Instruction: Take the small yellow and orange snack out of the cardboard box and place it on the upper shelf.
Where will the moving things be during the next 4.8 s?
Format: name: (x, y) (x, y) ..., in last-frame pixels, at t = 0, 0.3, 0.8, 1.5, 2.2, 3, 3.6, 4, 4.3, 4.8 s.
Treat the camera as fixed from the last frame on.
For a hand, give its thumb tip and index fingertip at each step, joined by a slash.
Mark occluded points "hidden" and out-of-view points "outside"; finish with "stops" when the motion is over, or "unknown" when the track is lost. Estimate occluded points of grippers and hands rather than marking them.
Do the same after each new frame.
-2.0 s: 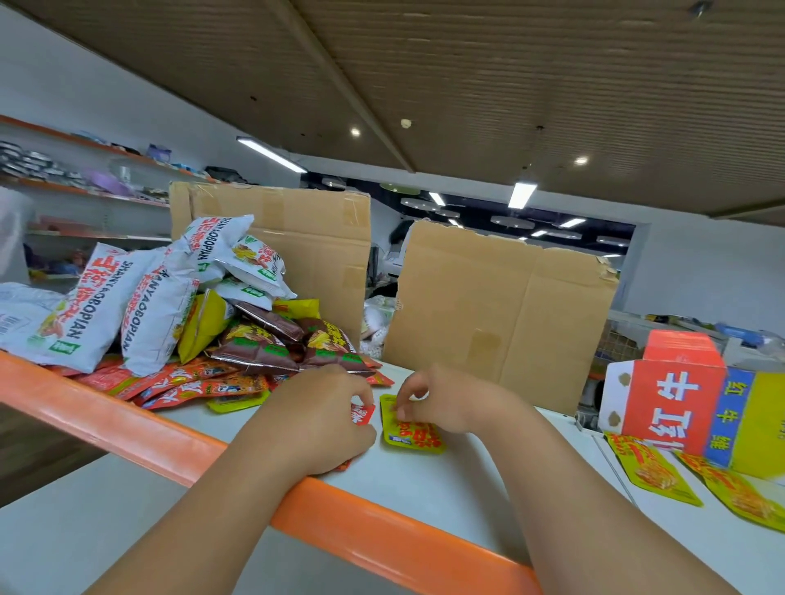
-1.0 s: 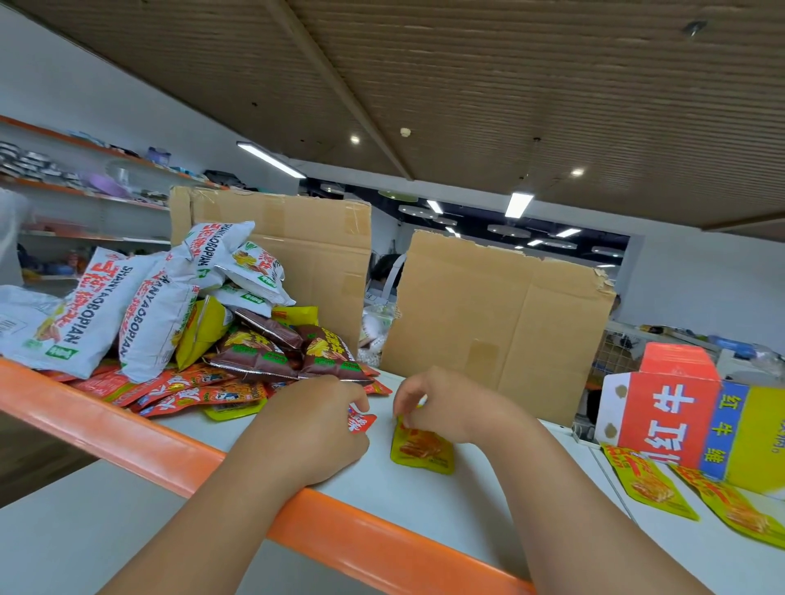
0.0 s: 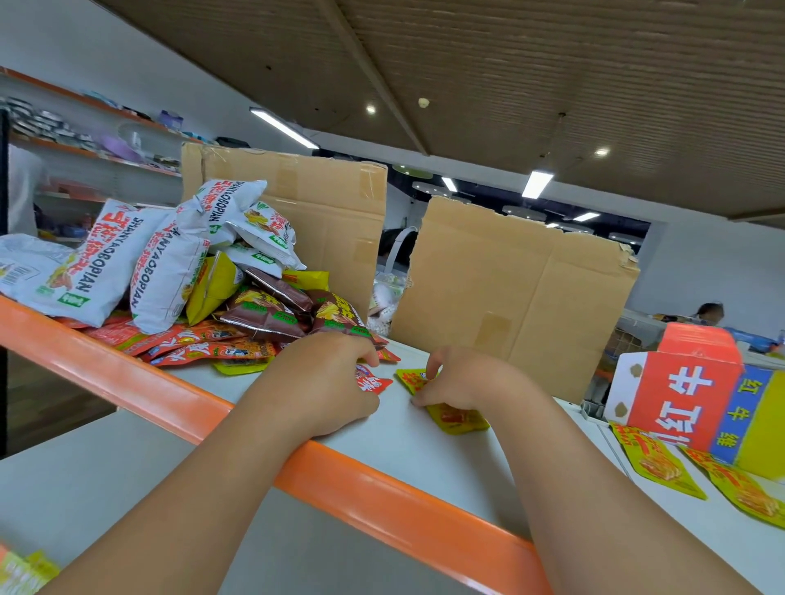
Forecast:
small yellow snack packet: (444, 404) (448, 403) (669, 396) outside outside outside stops
small orange snack packet: (367, 384) (383, 379) (546, 364) (754, 436) (746, 429) (766, 426) outside outside outside outside
left hand: (376, 392)/(382, 357) (401, 393)/(403, 370) (563, 377)/(574, 366) outside/(784, 440) outside/(782, 432) outside outside outside outside outside
right hand: (415, 396)/(428, 378) (416, 401)/(434, 380) (642, 386)/(652, 359) outside outside outside outside outside outside outside

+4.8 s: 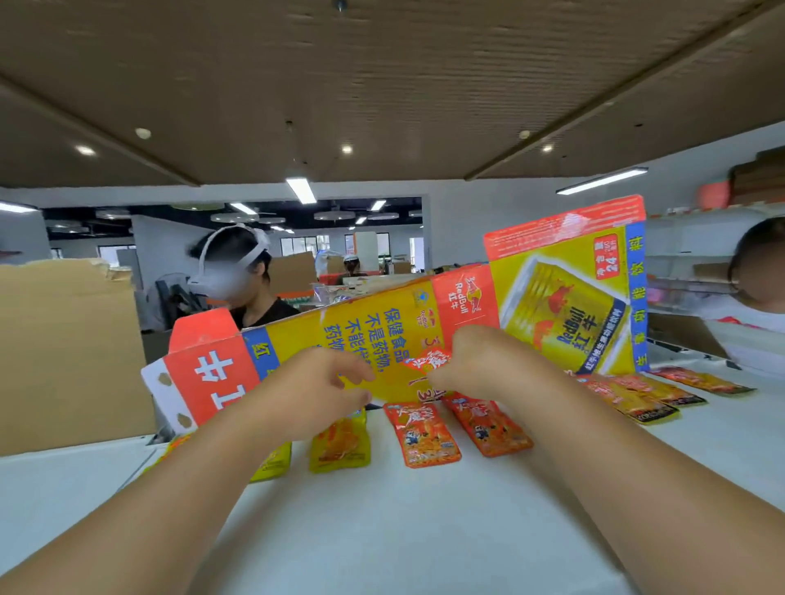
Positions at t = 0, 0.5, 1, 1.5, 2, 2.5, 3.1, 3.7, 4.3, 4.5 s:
small orange snack packet: (439, 372) (429, 430) (431, 445) stops
left hand: (369, 389)/(377, 379) (374, 392)/(381, 382) (376, 395)/(380, 385) (376, 396)/(382, 385) (378, 396)/(384, 387) (371, 396)/(382, 384) (383, 420)/(418, 405) (392, 428)/(426, 405) (396, 438)/(435, 415) (397, 438)/(432, 416)
right hand: (432, 375)/(461, 376) (405, 428)/(435, 422) (391, 450)/(431, 432) (402, 437)/(431, 427) (392, 445)/(428, 430) (435, 388)/(449, 400) (442, 380)/(409, 390) (436, 392)/(413, 397) (435, 388)/(423, 397) (430, 398)/(424, 398)

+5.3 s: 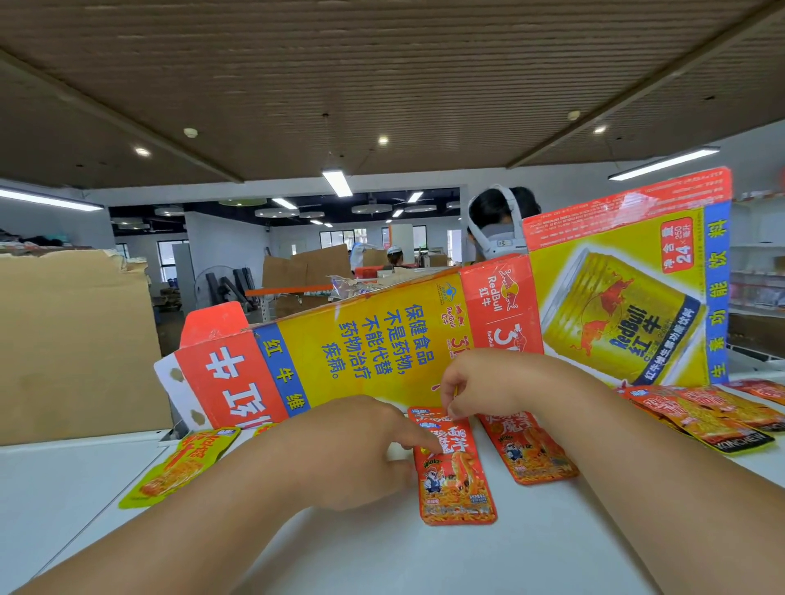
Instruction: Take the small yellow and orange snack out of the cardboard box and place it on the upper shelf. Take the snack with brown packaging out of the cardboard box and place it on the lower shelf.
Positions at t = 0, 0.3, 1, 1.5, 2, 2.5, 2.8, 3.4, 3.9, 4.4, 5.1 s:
brown snack bag: hidden hidden outside outside outside outside outside (38, 487) (34, 517) (32, 500) (23, 509)
left hand: (418, 452)/(452, 432) (399, 421)/(421, 394) (341, 354)/(359, 318) outside outside outside outside outside outside outside outside
right hand: (449, 408)/(445, 414) (438, 397)/(434, 393) (372, 360)/(358, 328) (26, 376)/(21, 350) outside outside outside outside outside/(9, 447) outside/(33, 421) outside

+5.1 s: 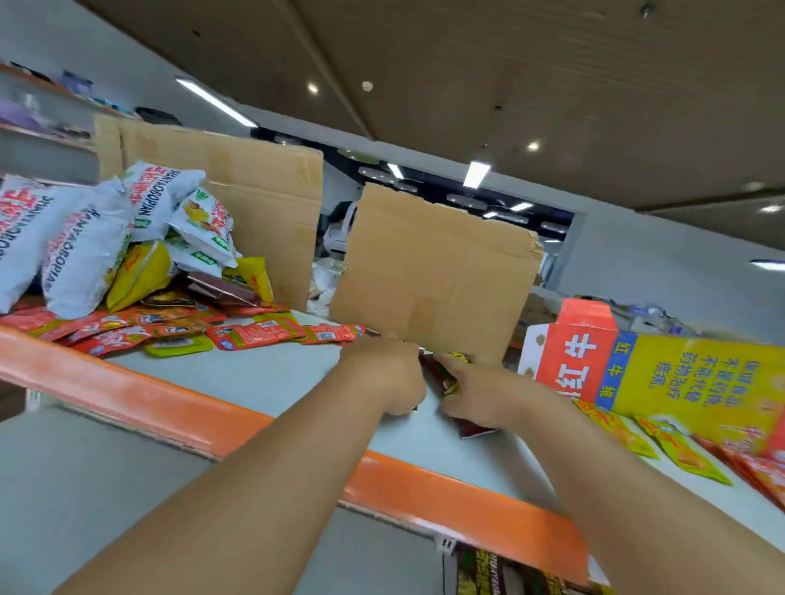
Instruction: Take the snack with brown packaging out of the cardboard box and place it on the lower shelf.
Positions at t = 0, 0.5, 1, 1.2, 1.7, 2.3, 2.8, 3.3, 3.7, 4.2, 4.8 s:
brown snack bag: (475, 368) (541, 369) outside outside outside (507, 576) (495, 564) (494, 565) (493, 563) (489, 569) (489, 569)
brown snack bag: (456, 395) (632, 441) outside outside outside (554, 584) (546, 577) (543, 576) stops
left hand: (405, 383)/(407, 365) (510, 406)/(560, 351) outside outside outside (520, 592)/(513, 551) (500, 586)/(497, 538) (519, 593)/(498, 541) (521, 594)/(498, 542) outside outside
right hand: (444, 401)/(435, 351) (639, 462)/(609, 372) outside outside outside outside/(566, 557) (542, 592)/(550, 548) (536, 594)/(553, 553) (529, 590)/(553, 550) outside outside

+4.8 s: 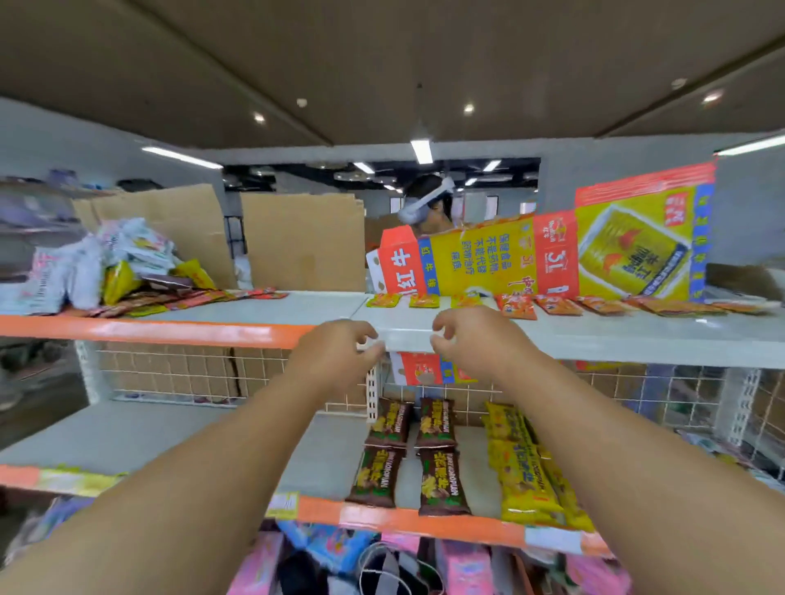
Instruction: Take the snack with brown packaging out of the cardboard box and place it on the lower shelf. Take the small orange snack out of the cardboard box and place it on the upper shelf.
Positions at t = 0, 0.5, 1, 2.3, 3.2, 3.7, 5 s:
small orange snack packet: (251, 292) (251, 292) (251, 292) (249, 277) (255, 301) (260, 287) (444, 263)
small orange snack packet: (271, 296) (271, 296) (271, 296) (269, 282) (291, 305) (307, 285) (501, 262)
left hand: (381, 341)/(377, 337) (288, 282)/(285, 290) (221, 288)/(223, 295) (237, 268)/(247, 267) (250, 301)/(259, 292) (255, 289)/(262, 283) (443, 269)/(451, 253)
right hand: (432, 335)/(433, 330) (390, 275)/(388, 277) (291, 276)/(291, 281) (282, 272)/(277, 276) (269, 304)/(290, 295) (296, 289)/(303, 275) (489, 267)/(500, 253)

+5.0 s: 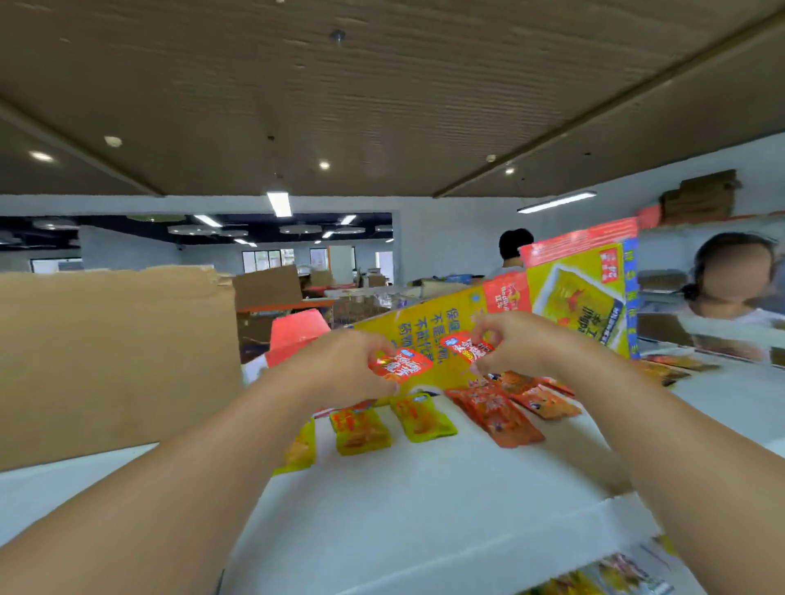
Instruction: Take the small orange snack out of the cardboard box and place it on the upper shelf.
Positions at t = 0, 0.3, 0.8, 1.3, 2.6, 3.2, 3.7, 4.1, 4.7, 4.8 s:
small orange snack packet: (392, 368) (476, 363) (467, 364) (479, 370) (508, 342) (566, 334) (595, 370) (595, 382) (594, 389) (593, 389)
small orange snack packet: (481, 358) (550, 364) (553, 393) (552, 398) stops
left hand: (400, 382)/(399, 350) (489, 371)/(476, 343) (483, 369)/(467, 347) (497, 378)/(479, 353) (505, 370)/(518, 352) (518, 425)/(508, 388) stops
right hand: (468, 368)/(470, 342) (531, 365)/(537, 351) (529, 392)/(545, 375) (525, 400)/(538, 375) (510, 363)/(507, 335) (557, 343)/(583, 342) (576, 372)/(610, 367) (576, 383)/(612, 370) (570, 394)/(602, 380) (570, 394)/(599, 382)

